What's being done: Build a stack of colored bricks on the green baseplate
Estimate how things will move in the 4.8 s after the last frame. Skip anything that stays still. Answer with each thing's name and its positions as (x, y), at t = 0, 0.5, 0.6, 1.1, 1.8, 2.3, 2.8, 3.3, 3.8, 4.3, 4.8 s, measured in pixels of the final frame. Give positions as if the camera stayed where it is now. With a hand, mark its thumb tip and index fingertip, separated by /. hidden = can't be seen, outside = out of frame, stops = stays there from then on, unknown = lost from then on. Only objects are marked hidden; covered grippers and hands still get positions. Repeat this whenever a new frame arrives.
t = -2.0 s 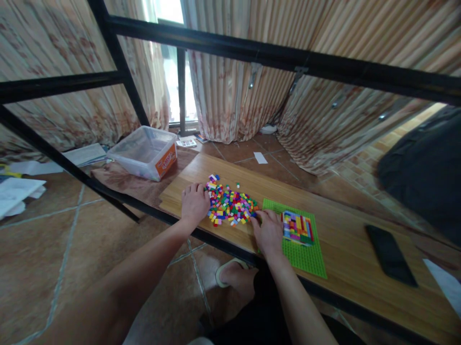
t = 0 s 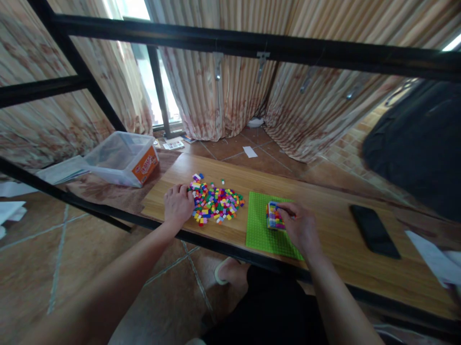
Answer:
small pale brick: hidden hidden hidden hidden hidden (227, 202) (238, 211) (275, 215) (274, 213) (274, 214) hidden
right hand: (280, 209)/(275, 208) (277, 210)/(272, 213) (277, 210)/(272, 213) (277, 215)/(271, 212) (244, 211)/(240, 209) (228, 202)/(228, 203) (240, 212)/(239, 212) (276, 214)/(274, 214) (278, 214)/(274, 213) (278, 214)/(274, 216) (263, 213)/(258, 210)

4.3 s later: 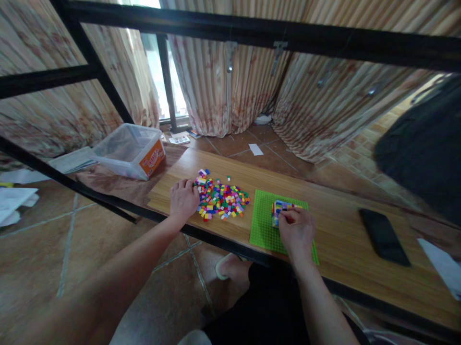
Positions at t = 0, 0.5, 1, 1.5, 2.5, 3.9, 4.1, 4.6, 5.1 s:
small red brick: hidden hidden (247, 200) (247, 203) (277, 212) hidden hidden hidden hidden
right hand: (283, 214)/(279, 215) (268, 211)/(263, 208) (248, 199)/(249, 202) (251, 208)/(246, 208) (281, 213)/(277, 212) (303, 209)/(301, 204) (288, 217)/(284, 212) (227, 224)/(224, 220) (225, 216)/(224, 214)

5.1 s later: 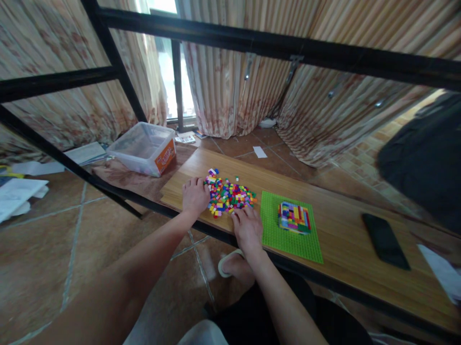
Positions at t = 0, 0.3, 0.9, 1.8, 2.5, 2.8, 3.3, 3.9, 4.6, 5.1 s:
small lavender brick: hidden hidden (237, 216) (237, 216) (243, 220) (246, 218) (242, 214) (241, 213) (252, 216) (251, 206)
right hand: (234, 213)/(232, 212) (236, 213)/(234, 213) (241, 214)/(237, 212) (235, 218)/(235, 212) (247, 215)/(242, 214) (245, 218)/(243, 218) (243, 215)/(240, 217) (243, 214)/(241, 214) (246, 215)/(244, 217) (253, 209)/(245, 206)

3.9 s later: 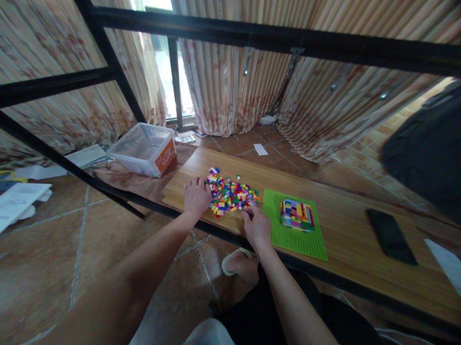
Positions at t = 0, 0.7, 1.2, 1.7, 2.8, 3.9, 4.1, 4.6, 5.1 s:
small lavender brick: (243, 212) (254, 215) (253, 205) (262, 205) (255, 203) hidden hidden hidden hidden
right hand: (245, 213)/(243, 213) (248, 214)/(246, 216) (255, 208)/(247, 204) (260, 204)/(252, 203) (256, 206)/(248, 207) (224, 190)/(225, 188) (225, 190)/(225, 187) (236, 191)/(236, 187) (246, 196)/(245, 196)

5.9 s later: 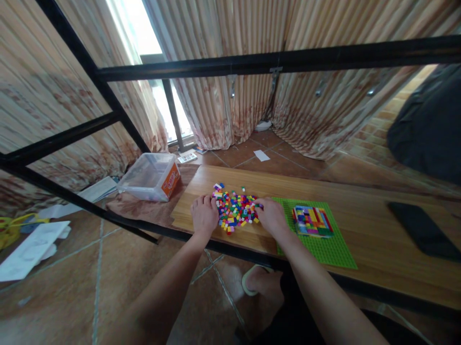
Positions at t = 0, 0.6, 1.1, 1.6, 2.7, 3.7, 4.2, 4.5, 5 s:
small white brick: hidden hidden (237, 210) (256, 206) (268, 212) (266, 213) (256, 205) (253, 204) hidden
right hand: (258, 207)/(252, 205) (235, 214)/(235, 209) (237, 212)/(235, 212) (255, 208)/(256, 207) (268, 214)/(267, 212) (265, 213)/(265, 213) (256, 206)/(255, 208) (252, 206)/(254, 205) (246, 219)/(242, 217)

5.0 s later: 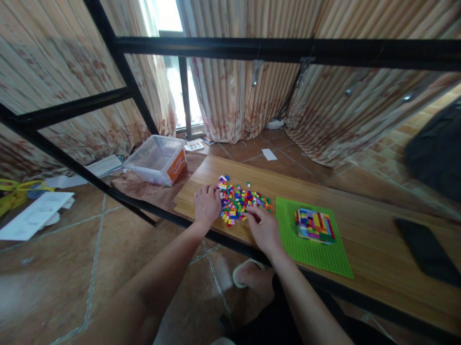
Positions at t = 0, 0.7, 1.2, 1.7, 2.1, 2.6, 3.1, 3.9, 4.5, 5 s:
small yellow brick: hidden hidden (238, 219) (238, 219) (237, 220) (237, 223) (295, 230) (292, 212) (276, 197) hidden
left hand: (218, 191)/(217, 190) (218, 191)/(217, 190) (218, 192)/(217, 191) (218, 191)/(216, 190) (218, 192)/(216, 191) (218, 191)/(216, 190) (218, 192)/(217, 191) (267, 188)/(267, 183) (283, 195)/(275, 200) (250, 198)/(251, 204)
right hand: (248, 213)/(244, 211) (232, 226)/(228, 223) (243, 225)/(237, 223) (247, 221)/(242, 219) (240, 224)/(234, 220) (239, 225)/(236, 223) (298, 236)/(293, 230) (298, 212)/(295, 211) (280, 196)/(277, 196) (264, 208)/(258, 208)

